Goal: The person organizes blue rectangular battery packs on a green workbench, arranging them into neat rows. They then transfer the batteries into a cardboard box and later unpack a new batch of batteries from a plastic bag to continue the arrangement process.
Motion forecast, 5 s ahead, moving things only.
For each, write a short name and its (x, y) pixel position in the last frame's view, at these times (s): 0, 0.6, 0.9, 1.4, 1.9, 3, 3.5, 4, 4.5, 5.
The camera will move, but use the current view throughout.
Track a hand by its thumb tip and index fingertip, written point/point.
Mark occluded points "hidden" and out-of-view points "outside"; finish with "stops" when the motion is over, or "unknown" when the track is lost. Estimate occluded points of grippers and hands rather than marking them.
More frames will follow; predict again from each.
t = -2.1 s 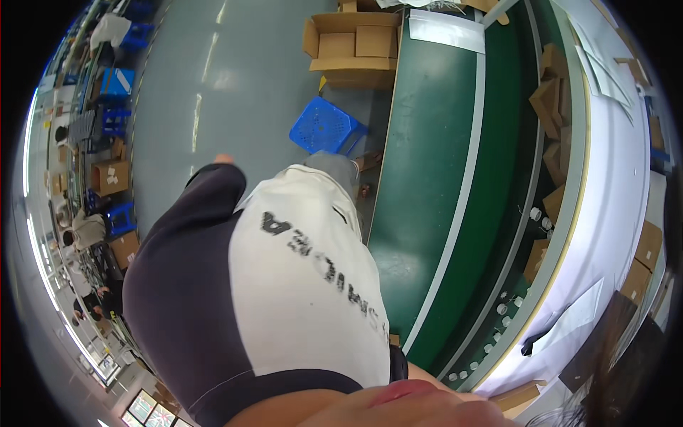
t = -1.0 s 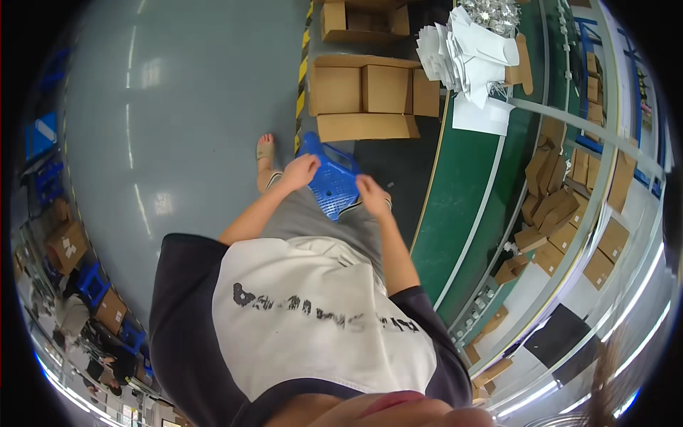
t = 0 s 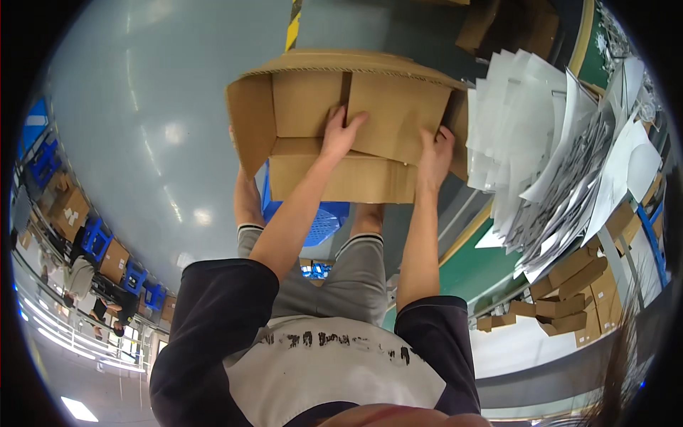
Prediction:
brown cardboard battery box with lid: (397, 115) (388, 115) (392, 112) (382, 113) (350, 226) (400, 310) (410, 319) stops
long white sheet: (463, 413) (463, 413) (463, 413) (463, 413) (463, 413) (463, 413) (462, 403) (460, 404) (463, 390) (457, 386)
left hand: (366, 114)/(354, 105) (347, 109)/(344, 104) (352, 109)/(347, 103) (335, 99)/(332, 93) (287, 170)/(305, 154) (410, 304)/(412, 280) (420, 279)/(429, 265) (422, 255)/(425, 245) (404, 258)/(406, 251) (401, 253)/(402, 246)
right hand: (419, 125)/(431, 123) (407, 129)/(432, 124) (405, 119)/(430, 116) (384, 122)/(412, 113) (340, 269)/(388, 257) (387, 319)/(395, 308) (475, 394)/(478, 392) (466, 395)/(470, 395) (475, 386)/(473, 386) (481, 381)/(476, 380)

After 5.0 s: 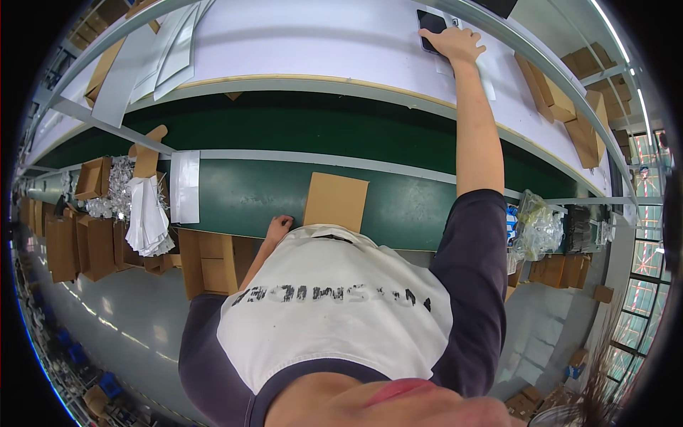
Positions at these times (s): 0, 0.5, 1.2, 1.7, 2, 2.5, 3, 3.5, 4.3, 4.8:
brown cardboard battery box with lid: (336, 202) (336, 202) (333, 205) (336, 204) (330, 207) (318, 212) (346, 211) stops
long white sheet: (478, 62) (486, 48) (457, 47) stops
left hand: (290, 220)/(291, 219) (300, 218)/(299, 218) (306, 212)/(301, 219) (311, 209)/(308, 215) (303, 201)/(308, 207) (280, 212)/(293, 219) (332, 215)/(331, 215) (305, 230)/(298, 228) (364, 236)/(373, 236) (350, 246)/(352, 252)
right hand: (422, 35)/(449, 37) (445, 36)/(468, 36) (361, 208)/(357, 211) (362, 214)/(364, 210) (356, 225)/(354, 227) (371, 237)/(367, 240) (390, 207)/(384, 203) (407, 204)/(409, 195) (370, 189)/(373, 191) (376, 191)/(378, 193)

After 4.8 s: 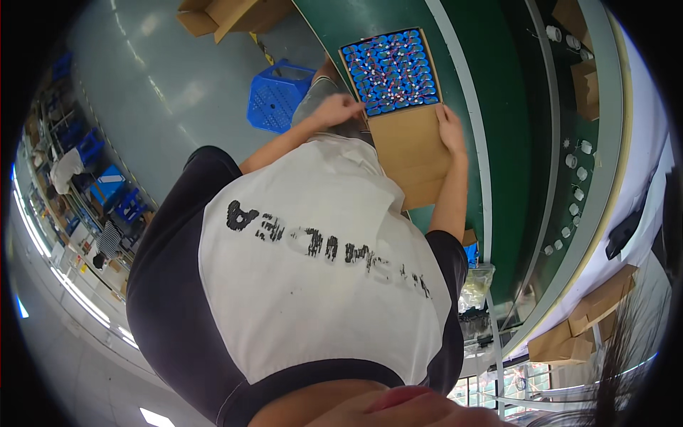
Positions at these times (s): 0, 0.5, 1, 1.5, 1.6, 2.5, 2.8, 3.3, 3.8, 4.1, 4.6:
brown cardboard battery box with lid: (391, 75) (387, 72) (383, 67) (387, 71) (384, 69) outside outside outside (411, 41) (396, 64) (410, 97)
left hand: (359, 105)/(354, 110) (377, 151)/(400, 148) (364, 122)/(386, 105) (363, 123)/(387, 119) (347, 129)/(371, 123) outside outside outside (333, 22)/(375, 21) (329, 52)/(359, 66) (318, 22)/(325, 24)
right hand: (439, 106)/(436, 107) (467, 169)/(457, 169) (425, 152)/(421, 149) (424, 158)/(432, 161) (416, 153)/(428, 158) outside (346, 8)/(391, 1) (381, 12)/(392, 14) (460, 120)/(446, 89) (386, 67)/(428, 90) (417, 127)/(424, 134)

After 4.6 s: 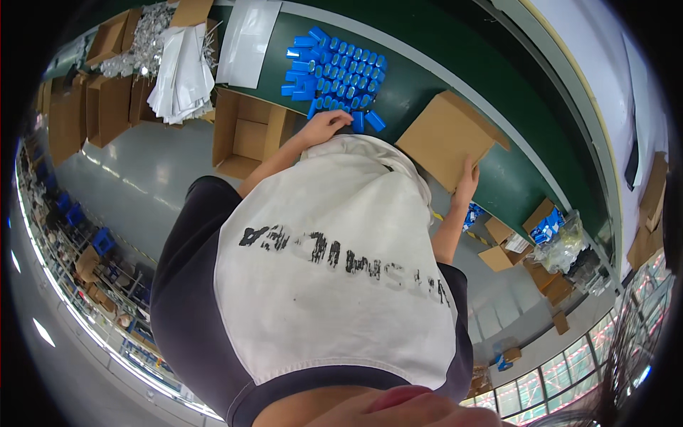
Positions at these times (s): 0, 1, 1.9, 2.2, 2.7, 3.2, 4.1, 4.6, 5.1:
brown cardboard battery box with lid: (450, 139) (454, 79) outside stops
small open cardboard box: hidden (562, 18) (562, 18) (558, 11) (561, 37) (515, 183) (496, 179) stops
blue battery pack: (359, 122) (359, 122) (359, 122) (359, 122) (359, 122) (359, 122) (367, 115) (396, 122) (389, 121)
blue battery pack: (375, 121) (375, 121) (375, 121) (375, 121) (375, 121) (375, 121) (408, 124) (405, 128) (411, 125)
left hand: (346, 122)/(351, 120) (336, 116)/(334, 114) (324, 112)/(323, 108) (324, 114)/(323, 110) (344, 109)/(343, 103) (369, 134)/(373, 126) (385, 128)/(393, 123) (372, 127)/(373, 121) (343, 109)/(316, 92)
right hand: (469, 158)/(474, 155) (479, 115)/(479, 101) (526, 5)/outside (551, 28)/(565, 30) (570, 64)/(575, 58) (510, 199)/(514, 196) (413, 109)/(409, 109) (391, 128)/(391, 109) (363, 102)/(348, 78)

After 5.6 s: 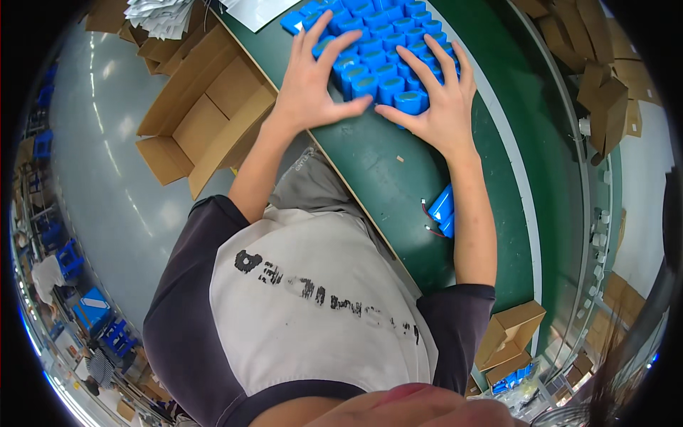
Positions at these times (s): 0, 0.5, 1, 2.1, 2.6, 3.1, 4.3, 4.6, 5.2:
blue battery pack: hidden hidden hidden (408, 198) (425, 217) (416, 221) stops
blue battery pack: hidden hidden hidden (352, 85) (352, 85) hidden (350, 95) (325, 98) (314, 110)
blue battery pack: hidden hidden hidden (440, 142) (440, 142) (440, 142) (427, 94) (427, 105) (428, 130)
blue battery pack: hidden hidden hidden (490, 196) (500, 200) (494, 214) (508, 228) stops
blue battery pack: hidden hidden hidden (477, 212) (484, 196) (483, 213) (501, 220) stops
left hand: (370, 98)/(362, 41) (370, 109)/(383, 80) (377, 133)/(386, 104) (393, 213)/(434, 178) (441, 214)/(472, 188) (420, 120)/(434, 104) (342, 86)/(347, 79) (316, 84)/(321, 84) (363, 162)/(364, 125)
right hand: (384, 109)/(399, 56) (394, 105)/(411, 67) (409, 104)/(423, 67) (482, 202)/(496, 182) (492, 187)/(499, 174) (501, 204)/(503, 189) (432, 102)/(432, 78) (446, 105)/(442, 88) (396, 151)/(402, 111)

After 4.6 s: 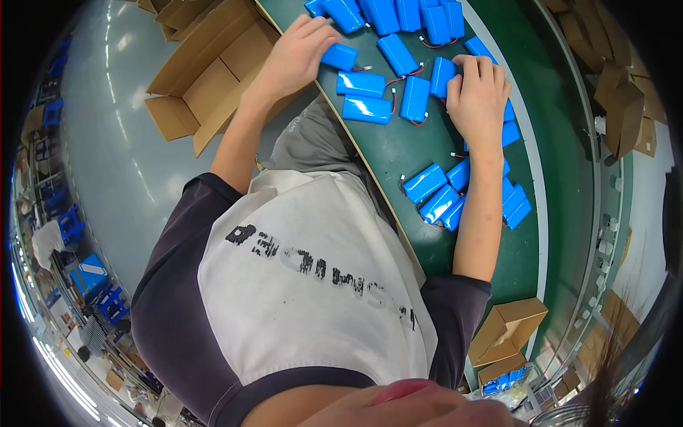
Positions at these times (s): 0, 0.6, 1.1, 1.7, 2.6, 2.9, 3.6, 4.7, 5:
blue battery pack: (367, 109) (367, 109) (374, 91) (386, 97) (422, 123) (422, 121) (411, 125) (451, 167) (444, 138)
blue battery pack: (361, 84) (361, 84) (397, 83) (404, 85) (442, 136) (443, 136) (429, 140) (466, 182) (454, 160)
blue battery pack: (415, 98) (420, 97) (430, 119) (426, 119) (456, 153) (456, 153) (451, 154) (482, 196) (482, 196)
blue battery pack: (338, 56) (326, 63) (346, 70) (371, 85) (407, 108) (403, 107) (399, 109) (432, 120) (441, 123)
blue battery pack: (443, 77) (442, 98) (447, 132) (444, 131) (462, 177) (462, 177) (463, 171) (488, 214) (488, 214)
blue battery pack: (518, 211) (518, 211) (518, 211) (518, 211) (518, 211) (518, 211) (518, 211) (525, 230) (516, 235)
blue battery pack: (511, 200) (511, 200) (511, 200) (511, 200) (511, 200) (511, 200) (511, 200) (511, 229) (502, 233)
left hand: (331, 41)/(335, 43) (373, 120)/(376, 82) (365, 105)/(380, 72) (403, 114)/(418, 74) (402, 136)/(441, 111) (394, 129)/(433, 100) (394, 148)/(438, 133) (475, 185)/(504, 181) (423, 156)/(467, 150)
right hand: (462, 76)/(458, 58) (407, 114)/(417, 73) (415, 130)/(431, 88) (407, 138)/(430, 91) (474, 197)/(503, 166) (461, 205)/(486, 163) (419, 190)/(459, 147) (522, 227)/(534, 211) (508, 227)/(514, 212)

